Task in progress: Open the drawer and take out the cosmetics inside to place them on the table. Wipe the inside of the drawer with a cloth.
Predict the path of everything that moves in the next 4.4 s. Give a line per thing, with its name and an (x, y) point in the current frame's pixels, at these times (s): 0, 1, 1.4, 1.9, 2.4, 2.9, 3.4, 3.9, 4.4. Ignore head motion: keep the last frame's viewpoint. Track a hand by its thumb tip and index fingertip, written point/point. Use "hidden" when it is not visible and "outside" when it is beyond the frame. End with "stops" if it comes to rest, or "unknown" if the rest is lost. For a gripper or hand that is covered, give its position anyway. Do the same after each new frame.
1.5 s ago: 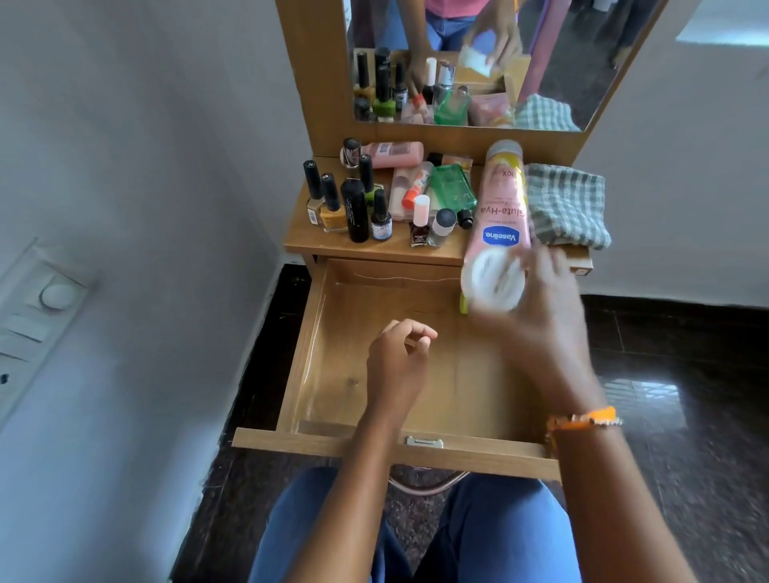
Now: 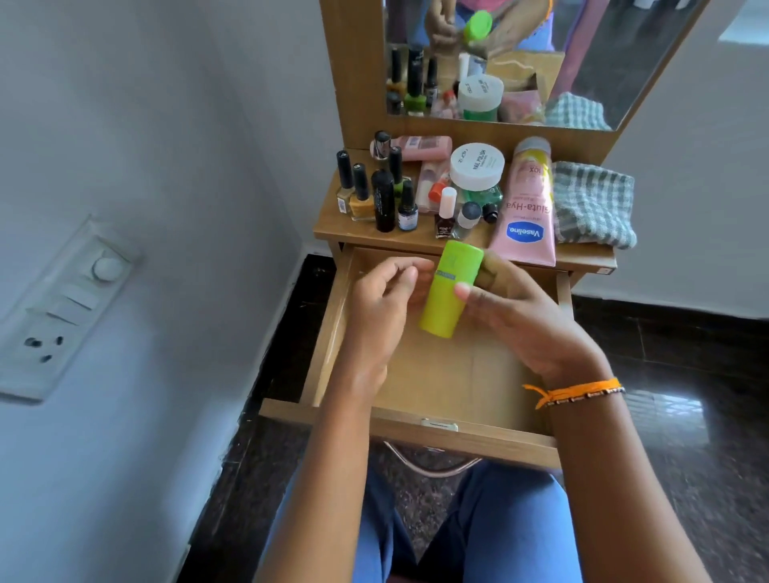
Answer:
lime green tube: (451, 288) (356, 147) (350, 150) (353, 146) (353, 146) (353, 146) (353, 146) hidden hidden
checkered cloth: (594, 204) (594, 204) (594, 204) (594, 204) (585, 199) (626, 216) (478, 385) (351, 391) (371, 305)
left hand: (411, 269)/(435, 265) (293, 194)/(313, 186) (314, 206)/(330, 197) (373, 227)/(392, 223) (508, 319)/(526, 321) (553, 342)/(567, 342) (407, 379)/(418, 378) (299, 363)/(312, 326) (305, 363)/(315, 332)
right hand: (451, 282)/(441, 254) (352, 148)/(345, 119) (351, 141)/(342, 112) (421, 137)/(414, 141) (575, 214)/(589, 190) (642, 235)/(644, 216) (500, 385)/(476, 370) (348, 390)/(337, 386) (370, 294)/(356, 279)

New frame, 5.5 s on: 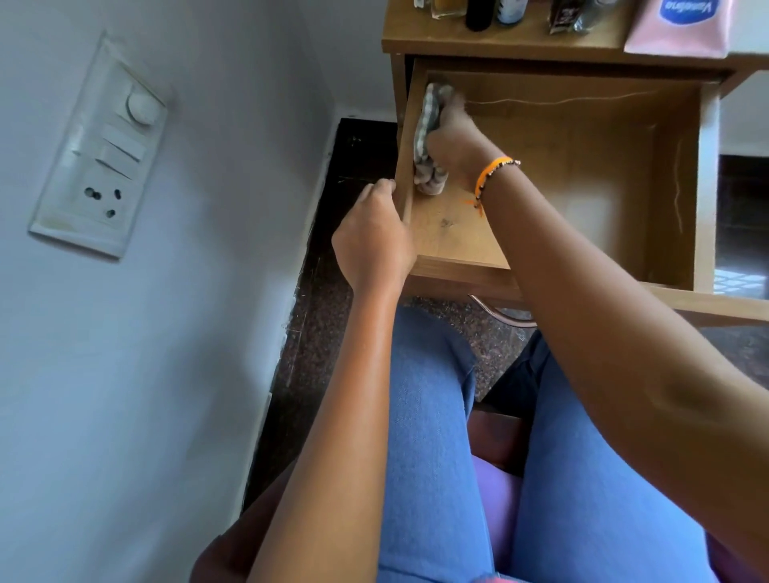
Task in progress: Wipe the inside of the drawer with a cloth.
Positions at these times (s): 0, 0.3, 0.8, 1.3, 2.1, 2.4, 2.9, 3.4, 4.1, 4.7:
checkered cloth: (428, 138) (433, 222) (462, 90) (540, 97) (609, 141) (614, 98) (533, 146) (616, 253) (633, 266) (644, 257)
left hand: (376, 216)/(386, 172) (380, 219)/(388, 178) (446, 209)/(444, 161) (450, 210)/(476, 203) (475, 205)/(505, 202) (508, 215)/(522, 219) (518, 210)/(536, 215) (518, 211)/(541, 216) (515, 209)/(542, 221) (511, 228)/(519, 220)
right hand: (434, 135)/(442, 99) (445, 222)/(422, 209) (478, 122)/(464, 115) (535, 142)/(517, 128) (610, 133)/(626, 137) (612, 104)/(625, 104) (550, 148)/(540, 130) (629, 236)/(632, 231) (629, 246)/(636, 270) (633, 239)/(613, 237)

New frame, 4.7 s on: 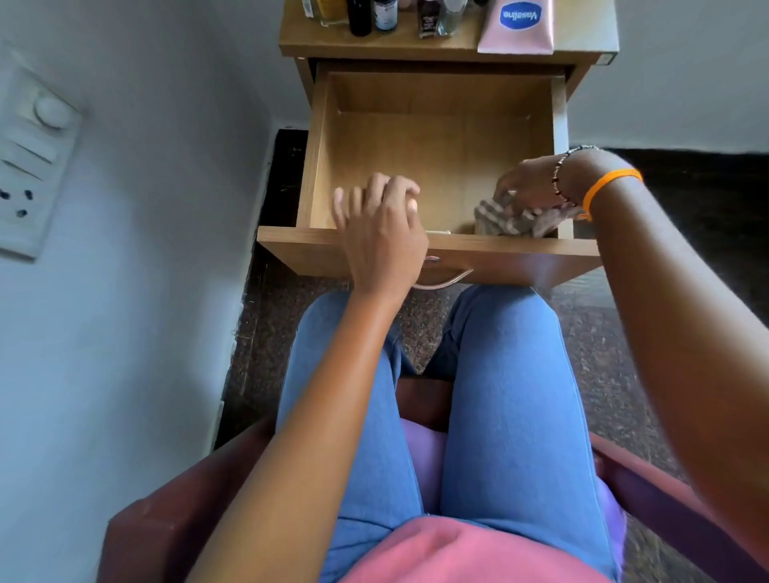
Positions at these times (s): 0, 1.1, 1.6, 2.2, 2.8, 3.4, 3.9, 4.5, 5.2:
checkered cloth: (514, 219) (521, 227) (389, 231) (384, 233) (316, 113) (330, 155) (526, 93) (539, 229) (348, 162)
left hand: (401, 200)/(410, 194) (406, 224)/(380, 196) (365, 287)/(300, 232) (364, 295)/(315, 229) (353, 244)/(322, 210) (370, 227)/(331, 207) (410, 239)/(394, 230) (411, 241)/(394, 230) (407, 243)/(385, 241)
right hand: (509, 206)/(498, 208) (510, 224)/(505, 220) (377, 221)/(374, 229) (364, 229)/(353, 227) (332, 126)/(299, 118) (363, 160)/(321, 166) (510, 114)/(516, 106) (550, 222)/(523, 238) (344, 166)/(354, 160)

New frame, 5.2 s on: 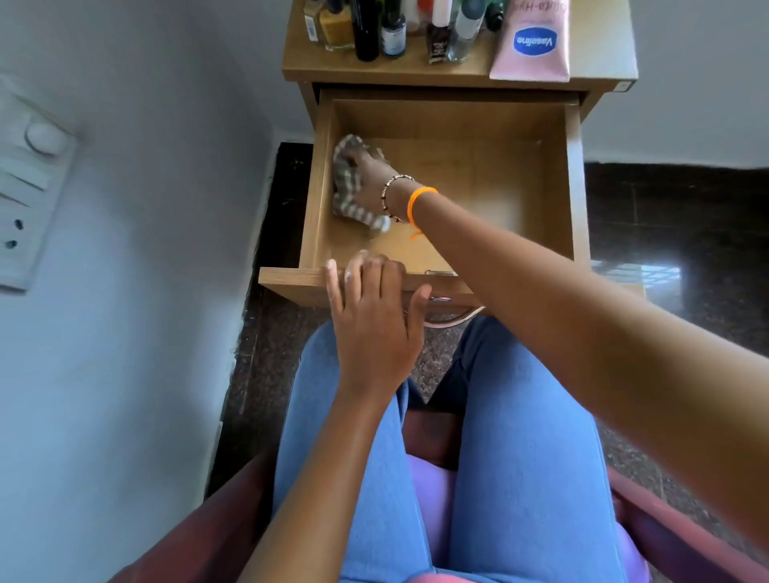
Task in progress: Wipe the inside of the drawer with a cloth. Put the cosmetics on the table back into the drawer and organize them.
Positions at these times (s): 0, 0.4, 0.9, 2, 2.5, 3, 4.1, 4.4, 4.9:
checkered cloth: (353, 186) (496, 241) (502, 255) (489, 249) (493, 272) (486, 282) (485, 257) (502, 209) (680, 39)
left hand: (417, 278)/(393, 274) (420, 280)/(398, 276) (419, 278)/(395, 248) (459, 232)/(449, 219) (474, 237)/(474, 239) (474, 253)/(461, 246) (452, 259)/(427, 246) (477, 202)/(463, 190) (567, 147)/(565, 133)
right hand: (349, 191)/(360, 184) (496, 214)/(495, 210) (507, 244)/(502, 247) (506, 263)/(496, 241) (524, 250)/(514, 234) (523, 203)/(508, 238) (504, 208)/(507, 230) (590, 156)/(500, 191) (693, 65)/(684, 40)

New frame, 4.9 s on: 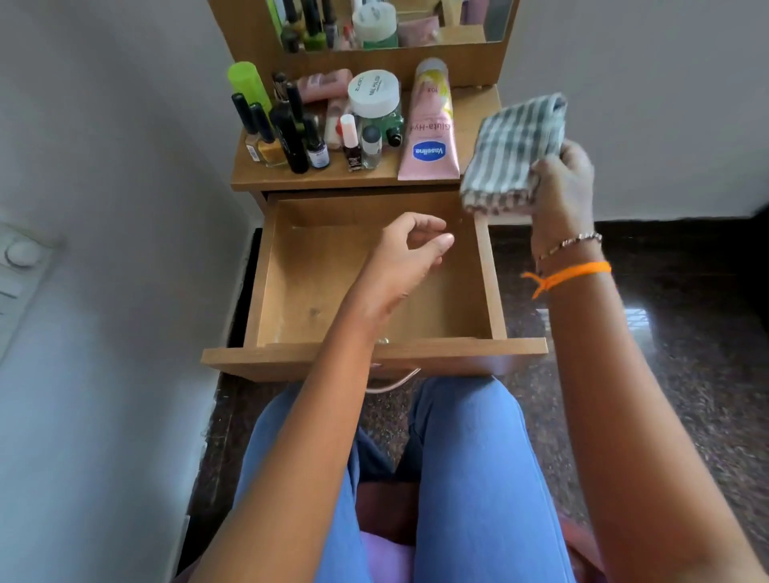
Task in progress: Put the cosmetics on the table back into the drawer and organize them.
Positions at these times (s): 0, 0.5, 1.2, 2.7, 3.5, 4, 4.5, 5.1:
checkered cloth: (513, 154) (477, 125) (475, 94) (485, 112) stops
pink Vaseline lotion tube: (430, 123) (430, 123) (430, 123) (441, 264) (442, 266) (455, 243) stops
clear nail polish with black cap: (316, 147) (316, 147) (316, 147) (316, 147) (316, 147) (316, 147) (317, 130) (308, 260)
dark red nail polish with pink cap: (351, 143) (351, 143) (351, 143) (351, 143) (351, 143) (351, 143) (351, 143) (333, 242)
left hand: (449, 234)/(448, 223) (443, 204)/(445, 198) (403, 194)/(402, 182) (423, 303)/(425, 266) (381, 270)/(387, 254) (302, 144)/(298, 116) (308, 118)/(302, 107) (299, 248)/(301, 241)
right hand: (533, 169)/(524, 151) (500, 118)/(498, 84) (480, 111)/(473, 100) (445, 297)/(435, 280) (426, 251)/(412, 245) (358, 115)/(354, 100) (350, 115)/(355, 111) (326, 231)/(333, 225)

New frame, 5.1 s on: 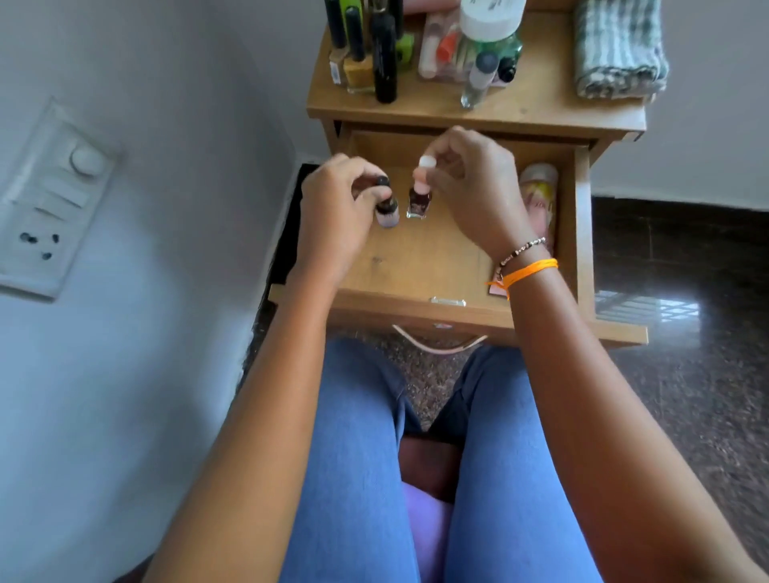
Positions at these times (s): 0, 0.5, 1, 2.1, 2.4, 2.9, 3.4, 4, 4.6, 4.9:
clear nail polish with black cap: (386, 206) (347, 272) (346, 266) (343, 279) stops
dark red nail polish with pink cap: (422, 189) (369, 279) (363, 275) stops
mustard yellow nail polish: (358, 62) (358, 62) (358, 62) (358, 62) (363, 55) (355, 107) (351, 249) (351, 261) stops
black cosmetic tube: (384, 60) (384, 60) (384, 60) (384, 60) (386, 59) (392, 79) (380, 205) (358, 199) stops
left hand: (382, 191)/(385, 184) (342, 267)/(348, 264) (345, 259)/(348, 255) (334, 32)/(335, 7) (353, 22)/(345, 6) (343, 68)/(338, 63) (348, 238)/(348, 233) (355, 251)/(348, 242) (353, 197)/(348, 203) (332, 76)/(324, 60)
right hand: (417, 174)/(425, 169) (367, 276)/(368, 272) (361, 279)/(364, 265) (381, 39)/outside (383, 41)/(390, 6) (393, 73)/(411, 41) (383, 196)/(380, 173) (365, 198)/(357, 171) (367, 138)/(365, 121) (397, 42)/(385, 16)

